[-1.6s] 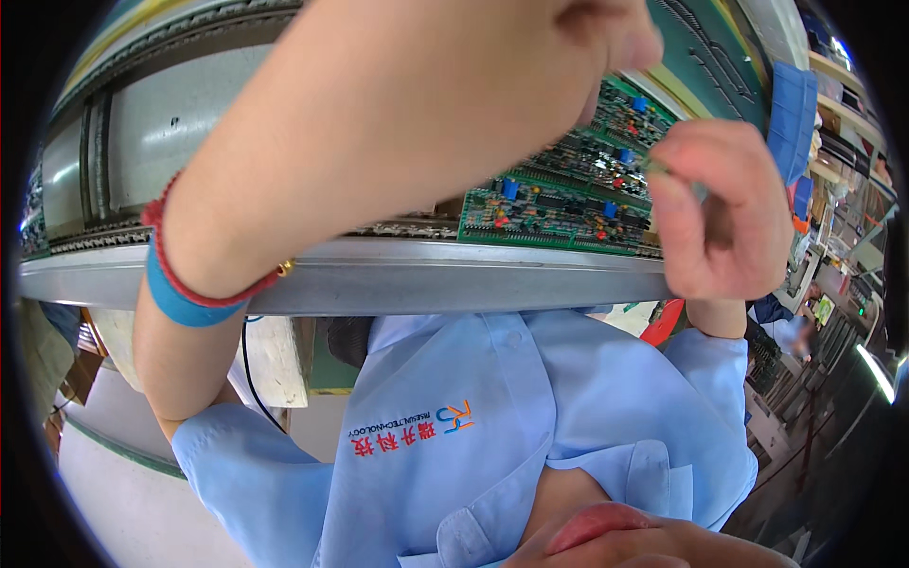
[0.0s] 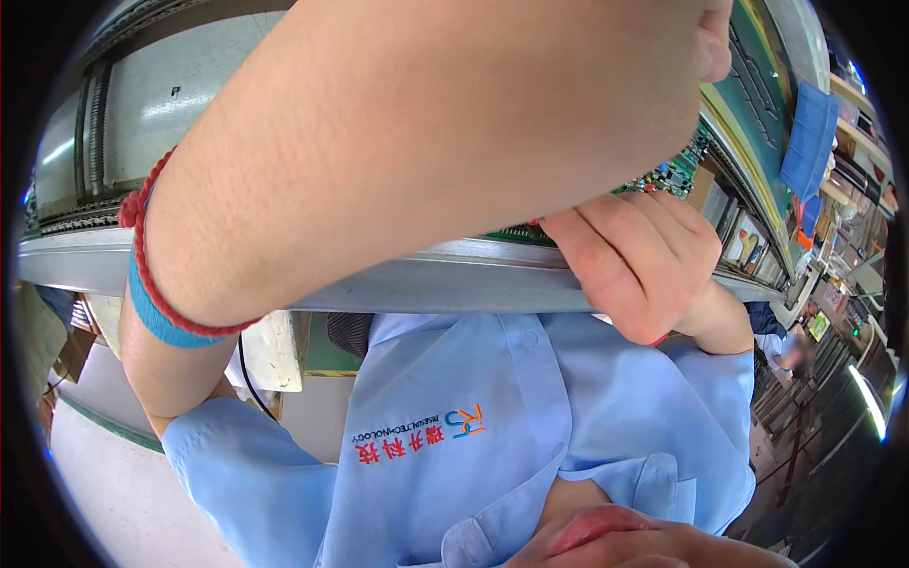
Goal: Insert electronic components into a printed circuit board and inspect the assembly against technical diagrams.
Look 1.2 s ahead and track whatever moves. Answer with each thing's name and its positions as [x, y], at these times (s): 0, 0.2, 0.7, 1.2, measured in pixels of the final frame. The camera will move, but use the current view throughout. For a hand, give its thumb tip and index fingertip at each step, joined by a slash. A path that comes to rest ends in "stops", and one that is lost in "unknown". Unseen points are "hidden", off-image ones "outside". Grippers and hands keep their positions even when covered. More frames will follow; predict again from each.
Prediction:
green printed circuit board panel: [632, 182] [602, 159] [637, 174] [718, 226]
left hand: outside outside [257, 563]/outside unknown
right hand: [572, 235]/[568, 206] [596, 234]/[596, 203] [504, 275]/[466, 225] [621, 265]/[635, 226]

